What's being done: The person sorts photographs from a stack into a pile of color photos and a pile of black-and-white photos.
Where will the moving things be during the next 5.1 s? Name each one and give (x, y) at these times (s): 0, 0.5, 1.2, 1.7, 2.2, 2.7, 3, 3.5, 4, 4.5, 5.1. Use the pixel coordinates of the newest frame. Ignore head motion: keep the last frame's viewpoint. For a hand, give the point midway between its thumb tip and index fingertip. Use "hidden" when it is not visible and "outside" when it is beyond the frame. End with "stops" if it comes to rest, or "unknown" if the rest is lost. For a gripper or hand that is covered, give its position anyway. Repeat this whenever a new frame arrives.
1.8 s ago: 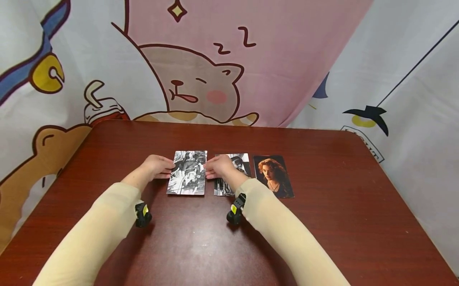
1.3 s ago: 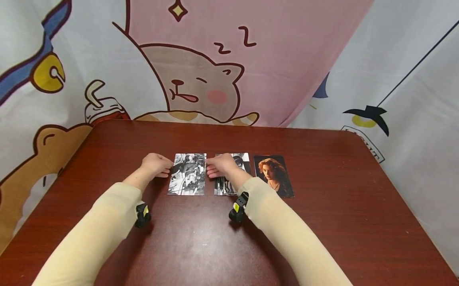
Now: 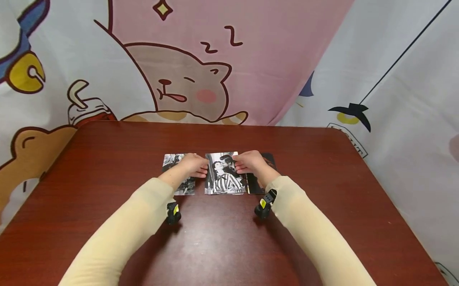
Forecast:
black-and-white photo of kissing couple: (224, 172) (224, 172) (225, 171) (227, 169) (227, 167) (222, 165) (221, 164) (214, 162) (203, 161) (192, 162) (181, 167)
left hand: (215, 163) (213, 163) (212, 163) (213, 162) (215, 161) (213, 158) (212, 157) (205, 155) (194, 153) (183, 155) (172, 160)
right hand: (239, 159) (245, 161) (241, 164) (243, 162) (244, 158) (241, 156) (238, 158) (230, 155) (222, 154) (211, 155) (200, 160)

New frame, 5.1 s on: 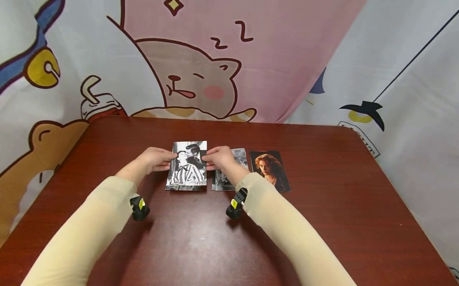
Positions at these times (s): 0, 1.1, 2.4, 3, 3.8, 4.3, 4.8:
left hand: (180, 156) (177, 159) (213, 157) (218, 160) stops
right hand: (208, 157) (208, 162) (238, 157) (251, 161) (250, 161) (250, 161) (252, 158)

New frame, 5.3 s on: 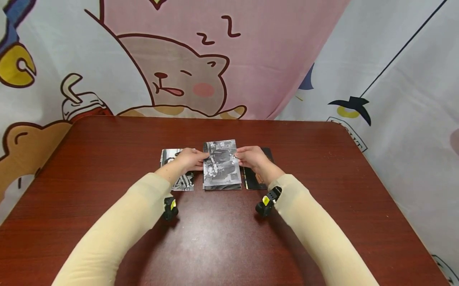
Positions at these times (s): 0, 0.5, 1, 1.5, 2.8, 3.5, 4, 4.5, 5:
gray photo of an indoor scene: (222, 163) (218, 161) (215, 160) (207, 160) (182, 163) (177, 166) (176, 169) stops
left hand: (211, 155) (208, 152) (205, 152) (196, 153) (173, 156) (166, 160) (164, 161) (171, 156) (196, 152)
right hand: (240, 154) (236, 157) (234, 155) (225, 156) (202, 159) (198, 161) (198, 162) (209, 156) (223, 155)

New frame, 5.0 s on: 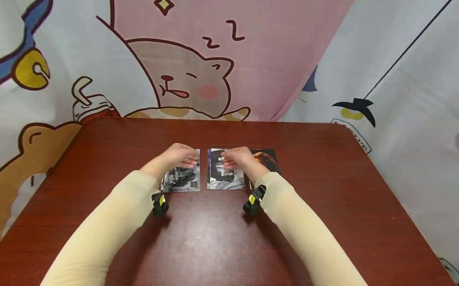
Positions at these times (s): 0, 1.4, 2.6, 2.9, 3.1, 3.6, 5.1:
black-and-white photo of two dark-haired people: (227, 169) (225, 168) (224, 163) (225, 162) (224, 160) (220, 159) (190, 156)
left hand: (201, 153) (214, 157) (218, 155) (217, 155) (217, 153) (214, 153) (180, 150)
right hand: (227, 155) (244, 159) (242, 155) (242, 152) (240, 154) (237, 154) (208, 148)

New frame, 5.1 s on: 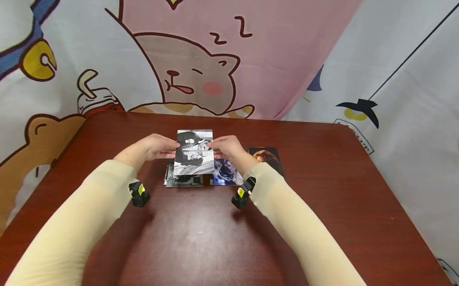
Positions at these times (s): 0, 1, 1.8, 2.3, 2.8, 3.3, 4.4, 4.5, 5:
black-and-white photo of two dark-haired people: (194, 152) (187, 162) stops
blue and purple color photo: (227, 168) (227, 168) (227, 168) (227, 168) (227, 168) (234, 161) (232, 155) (232, 156) (238, 155)
left hand: (184, 146) (177, 154) (184, 147) (218, 149) (217, 152) (216, 151) (221, 149) (221, 149) (226, 149)
right hand: (213, 145) (207, 156) (219, 151) (234, 151) (245, 153) (247, 156) (244, 152) (244, 153) (248, 152)

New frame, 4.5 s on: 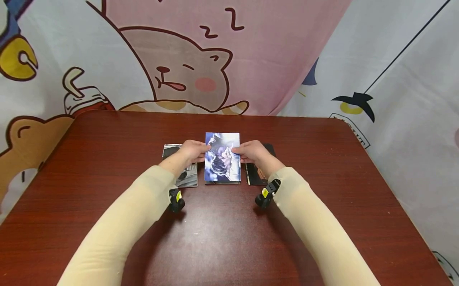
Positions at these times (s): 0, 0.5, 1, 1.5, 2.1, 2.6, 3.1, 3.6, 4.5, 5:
blue and purple color photo: (223, 156) (227, 155) (239, 154) (251, 153) (264, 154) (275, 154) (283, 155) (292, 156) (299, 162) (300, 166)
left hand: (216, 147) (221, 147) (230, 146) (240, 144) (253, 145) (264, 145) (272, 147) (281, 148) (288, 154) (290, 151)
right hand: (238, 151) (242, 149) (252, 147) (263, 146) (276, 145) (288, 146) (296, 146) (304, 148) (312, 153) (315, 154)

